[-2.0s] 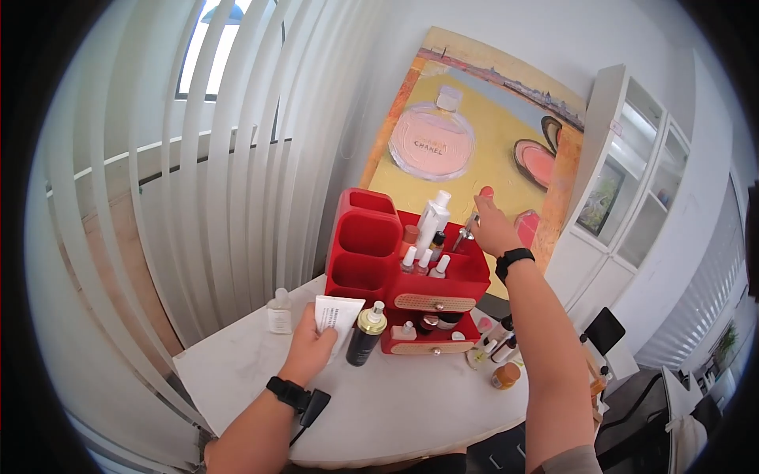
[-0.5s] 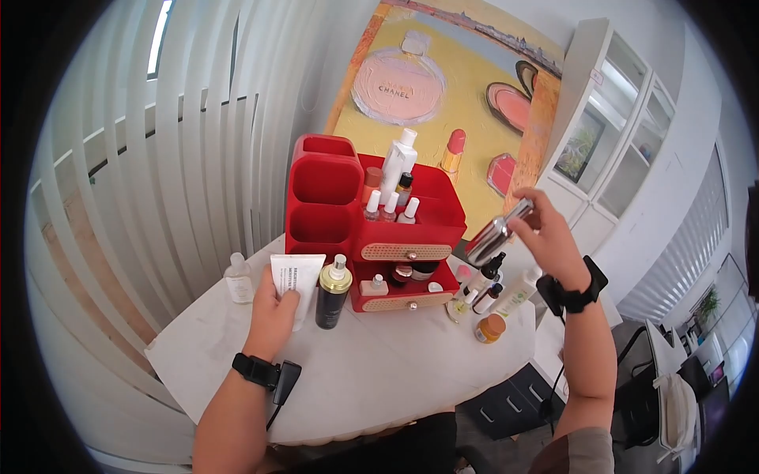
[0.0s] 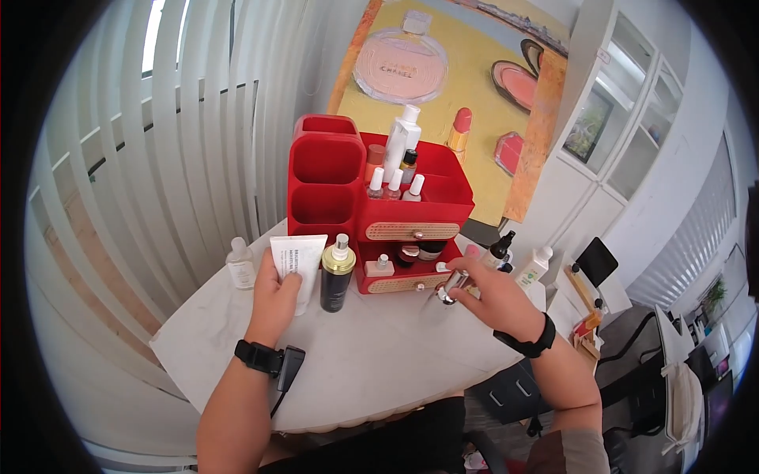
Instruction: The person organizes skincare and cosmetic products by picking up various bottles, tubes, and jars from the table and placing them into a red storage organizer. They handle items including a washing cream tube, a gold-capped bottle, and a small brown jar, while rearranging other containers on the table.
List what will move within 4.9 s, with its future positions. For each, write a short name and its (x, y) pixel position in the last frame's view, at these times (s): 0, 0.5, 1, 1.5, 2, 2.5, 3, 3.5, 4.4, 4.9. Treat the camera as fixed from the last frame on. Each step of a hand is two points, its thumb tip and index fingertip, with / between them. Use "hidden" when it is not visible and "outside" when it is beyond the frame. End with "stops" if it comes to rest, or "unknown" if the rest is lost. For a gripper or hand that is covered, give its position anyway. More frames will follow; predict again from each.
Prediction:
silver pump bottle: (447, 293) (391, 312) stops
large white bottle: (404, 136) (404, 136) (404, 136) (404, 136) (404, 139) (414, 129) (488, 171) (461, 290) (442, 276) (444, 278)
red drawer with rattan front holding jars: (409, 282) (409, 282) (409, 282) (409, 282) (409, 282) (409, 282) (409, 282) (409, 282) (401, 271) (402, 268)
right hand: (454, 294)/(453, 268) (403, 307)/(400, 282) (413, 293)/(417, 257) (423, 121)/(428, 102) (402, 124)/(415, 107) (417, 118)/(434, 95) (507, 158)/(521, 115) (470, 293)/(480, 253) (448, 274)/(464, 241) (443, 277)/(458, 242)

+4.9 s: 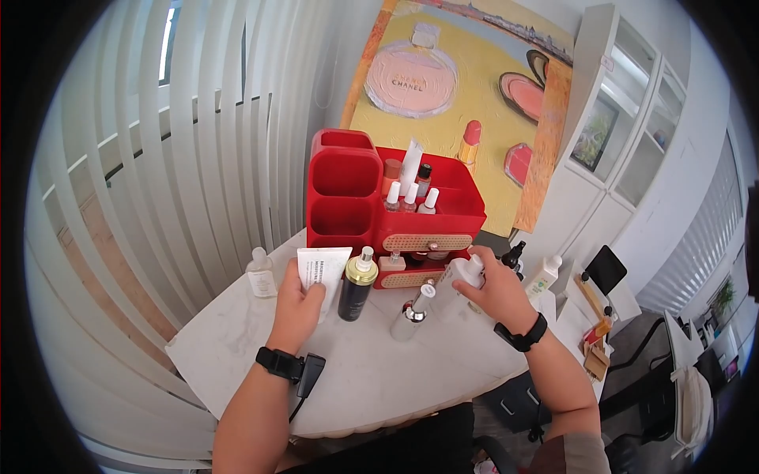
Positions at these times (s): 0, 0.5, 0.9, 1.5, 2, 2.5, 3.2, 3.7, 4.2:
slim white tube with gold-rimmed cap: (409, 166) (409, 166) (409, 166) (409, 166) (407, 172) (439, 124) (486, 333) (463, 332) (466, 333)
right hand: (458, 286)/(472, 252) (479, 236)/(490, 205) (423, 188)/(428, 186) (421, 153)/(421, 144) (413, 162)/(410, 151) (460, 123)/(458, 104) (508, 333)/(505, 318) (478, 336)/(476, 322) (467, 350)/(478, 329)

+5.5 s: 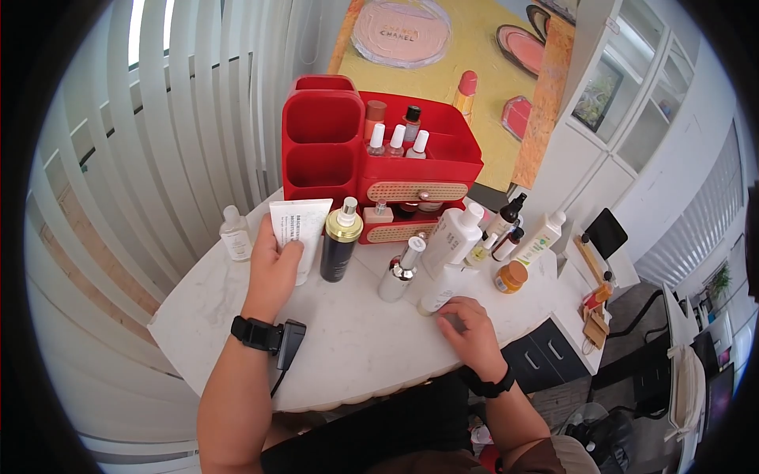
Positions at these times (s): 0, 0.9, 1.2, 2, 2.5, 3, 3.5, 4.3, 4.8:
slim white tube with gold-rimmed cap: (445, 288) (444, 288) (441, 285) (436, 281) (435, 278) (432, 273) (432, 268) (433, 266) hidden
right hand: (440, 322)/(443, 312) (437, 331)/(437, 318) (436, 330)/(436, 314) (433, 334)/(433, 308) (436, 335)/(429, 315) (431, 340)/(425, 317) (425, 342)/(419, 313) (440, 341)/(437, 315) (419, 265)/(418, 242)

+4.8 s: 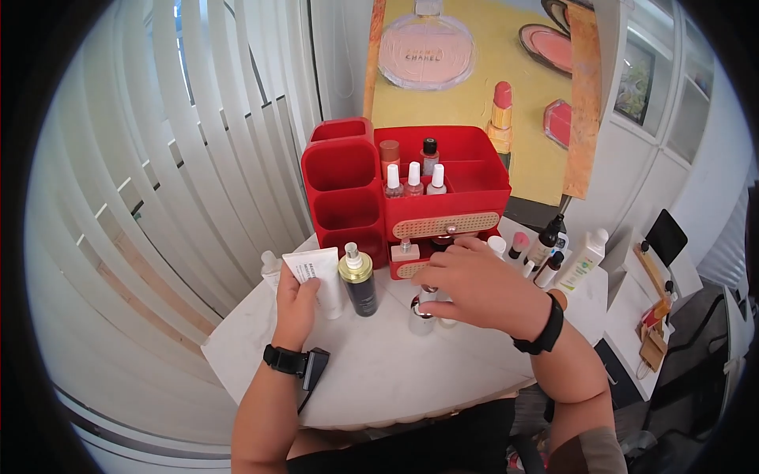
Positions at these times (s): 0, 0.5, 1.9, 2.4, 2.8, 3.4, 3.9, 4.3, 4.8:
silver pump bottle: (422, 312) (408, 306) (389, 337) (384, 351) (380, 349) (381, 351) (382, 353) (381, 354) (382, 361)
left hand: (313, 282)/(309, 249) (299, 274)/(274, 232) (402, 357)/(395, 293) (401, 363)/(396, 326) (400, 362)/(388, 325) (398, 363)/(389, 326) (399, 364)/(391, 327) (398, 363)/(391, 329) (397, 370)/(398, 334)
right hand: (426, 306)/(425, 283) (411, 300)/(422, 284) (397, 326)/(402, 303) (380, 331)/(399, 308) (378, 330)/(414, 312) (379, 335)/(414, 317) (380, 337)/(413, 317) (381, 338)/(413, 319) (381, 350)/(412, 324)

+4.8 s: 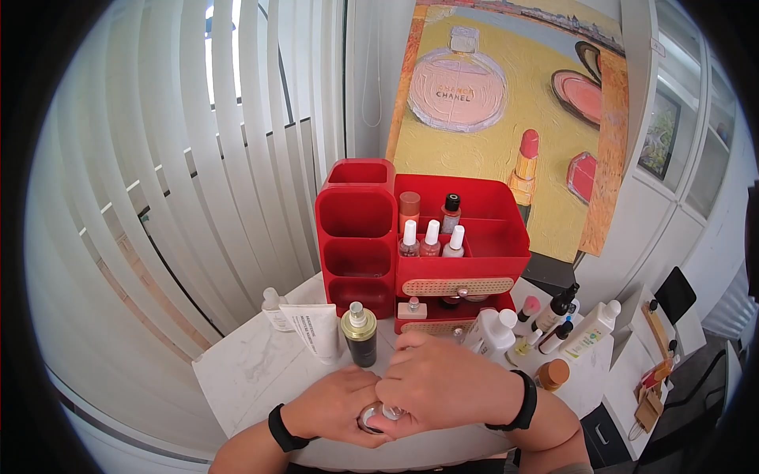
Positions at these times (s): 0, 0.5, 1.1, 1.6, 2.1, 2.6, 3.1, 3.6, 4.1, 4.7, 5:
silver pump bottle: (374, 417) (373, 413) (371, 406) (371, 419) (374, 412) (415, 376) (410, 368) stops
left hand: (388, 432)/(394, 400) (390, 431)/(396, 395) (387, 427)/(396, 386) (385, 435)/(400, 400) (387, 430)/(395, 391) (374, 399)/(380, 360) (375, 391)/(377, 381) (378, 394)/(378, 387) (380, 401)/(378, 397) (347, 419)/(326, 414) (240, 430)/(230, 431)
right hand: (374, 421)/(410, 400) (380, 411)/(399, 390) (386, 410)/(383, 390) (372, 418)/(397, 397) (367, 419)/(394, 394) (400, 387)/(427, 363) (405, 366)/(424, 351) (409, 367)/(416, 337) (432, 373)/(431, 348) (580, 399)/(589, 393) (559, 404)/(586, 377)

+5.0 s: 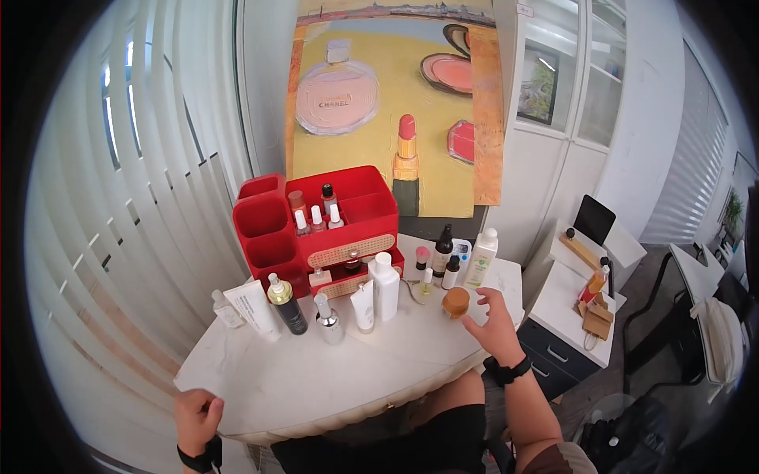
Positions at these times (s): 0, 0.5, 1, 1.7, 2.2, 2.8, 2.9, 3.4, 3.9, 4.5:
slim white tube with gold-rimmed cap: (364, 306) (364, 306) (364, 306) (364, 306) (364, 306) (364, 306) (360, 310) (345, 313) (342, 308) (327, 305)
small amber jar with brown lid: (455, 303) (452, 306) (427, 311) (408, 298) (407, 295) hidden hidden hidden hidden hidden
left hand: (219, 401)/(213, 407) (221, 439)/(218, 437) (241, 410)/(234, 400) (240, 406)/(237, 402) (239, 406)/(237, 403) (240, 410)/(238, 404) stops
right hand: (465, 319)/(479, 292) (447, 319)/(459, 290) (426, 327)/(435, 296) (408, 311)/(412, 281) (404, 306)/(407, 277) (364, 297)/(356, 282) (359, 297)/(352, 285) (345, 295)/(340, 291) (347, 295)/(341, 290) (328, 298)/(324, 279)

